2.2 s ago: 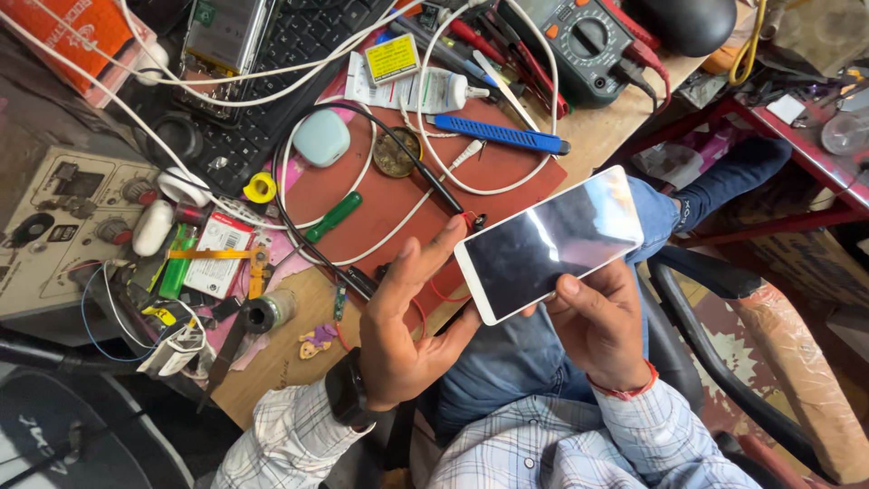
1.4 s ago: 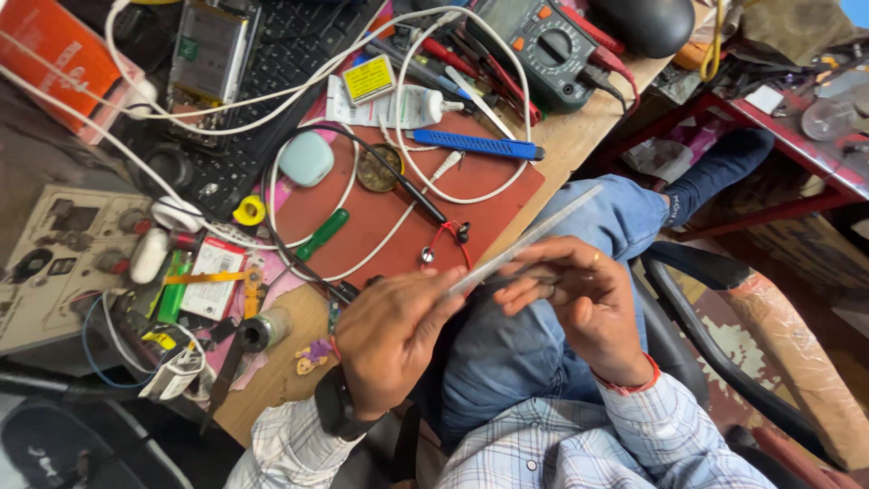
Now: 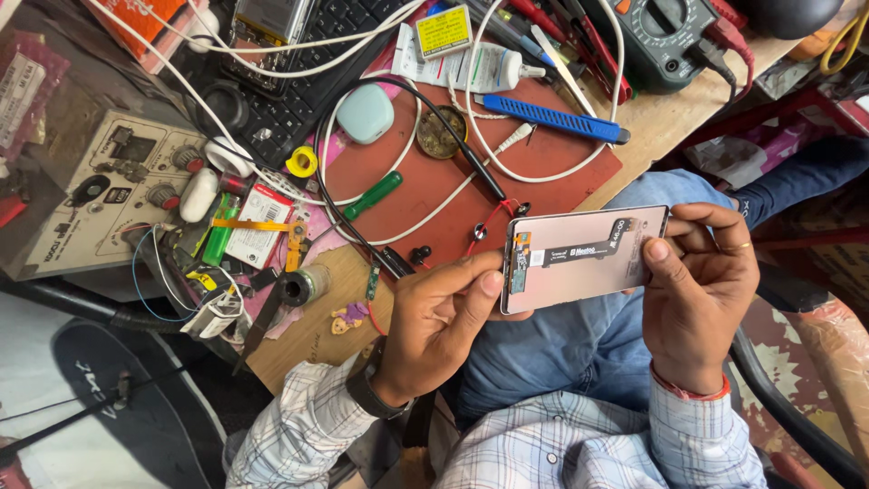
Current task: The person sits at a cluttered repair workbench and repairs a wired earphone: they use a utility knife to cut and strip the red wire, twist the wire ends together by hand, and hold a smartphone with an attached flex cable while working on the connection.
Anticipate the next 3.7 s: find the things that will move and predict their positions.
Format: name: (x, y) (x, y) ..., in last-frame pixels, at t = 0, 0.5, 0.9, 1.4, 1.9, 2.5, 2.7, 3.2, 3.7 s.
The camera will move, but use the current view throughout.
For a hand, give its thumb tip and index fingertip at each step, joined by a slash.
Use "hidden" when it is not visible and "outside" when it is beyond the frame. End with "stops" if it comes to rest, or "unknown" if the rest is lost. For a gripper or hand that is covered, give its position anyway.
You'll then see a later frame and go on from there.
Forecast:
smartphone screen with flex cable: (584, 258) (584, 258) (584, 259) (579, 267) (564, 271) (563, 270) (563, 269) (558, 262) (544, 251)
left hand: (493, 277)/(525, 260) (494, 280)/(522, 261) (499, 285)/(519, 267) (504, 304)/(509, 283) (505, 308)/(508, 284) (505, 308)/(508, 285) (503, 306)/(509, 283) (491, 288)/(495, 272) (458, 244)/(466, 237)
right hand: (657, 242)/(679, 219) (661, 242)/(679, 222) (654, 243)/(678, 214) (644, 241)/(660, 208) (611, 245)/(630, 199) (612, 244)/(632, 205) (613, 244)/(630, 207) (612, 247)/(627, 208) (613, 257)/(625, 223)

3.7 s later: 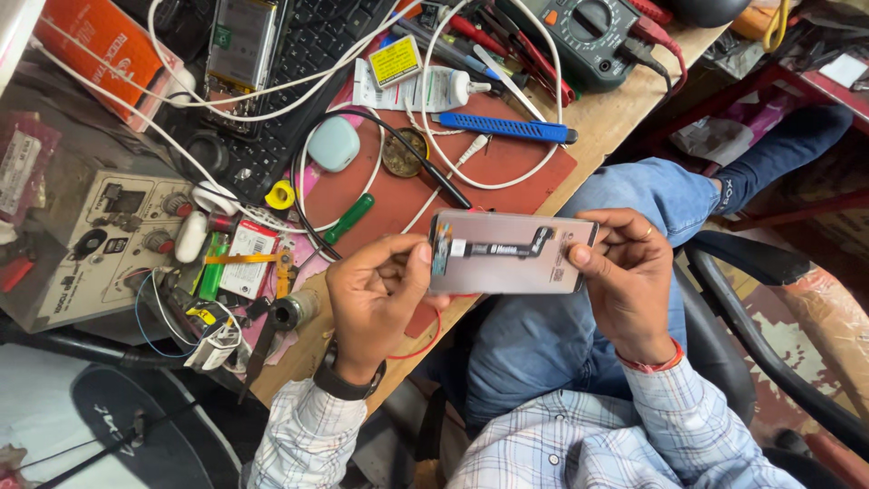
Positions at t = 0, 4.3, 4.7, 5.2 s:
black neckband earphones with red wires: (464, 204) (464, 204) (467, 212) (476, 225)
left hand: (425, 255)/(434, 248) (333, 285)/(336, 274) (451, 251)/(433, 216) (452, 238)/(441, 217)

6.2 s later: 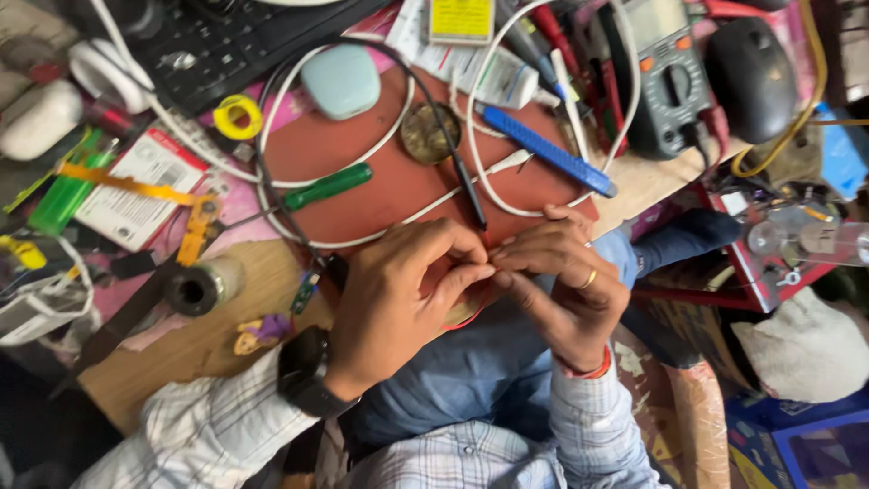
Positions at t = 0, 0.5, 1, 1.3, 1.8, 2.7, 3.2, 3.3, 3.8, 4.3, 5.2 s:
left hand: (483, 267)/(473, 256) (481, 267)/(481, 254) (488, 270)/(487, 250) (482, 270)/(487, 252) (483, 273)/(482, 259) (485, 276)/(475, 251) (481, 274)/(491, 255) (477, 270)/(485, 251) (479, 279)/(482, 260) (479, 278)/(479, 250) (478, 265)/(473, 254)
right hand: (496, 275)/(509, 258) (499, 272)/(514, 260) (499, 272)/(513, 257) (502, 274)/(518, 259) (499, 274)/(512, 261) (492, 285)/(502, 267) (501, 266)/(543, 234) (500, 263)/(539, 230) (502, 261)/(542, 237) (502, 260)/(520, 250) (502, 257)/(510, 249)

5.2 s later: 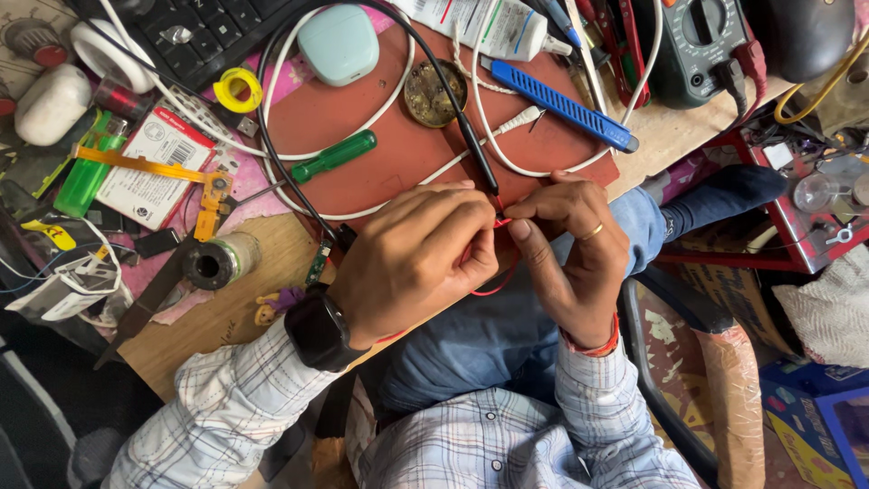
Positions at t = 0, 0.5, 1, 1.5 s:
left hand: (487, 228)/(481, 216) (499, 229)/(496, 207) (499, 227)/(494, 212) (498, 229)/(505, 208)
right hand: (514, 221)/(522, 212) (516, 214)/(526, 207) (523, 212)/(541, 204) (530, 221)/(562, 210)

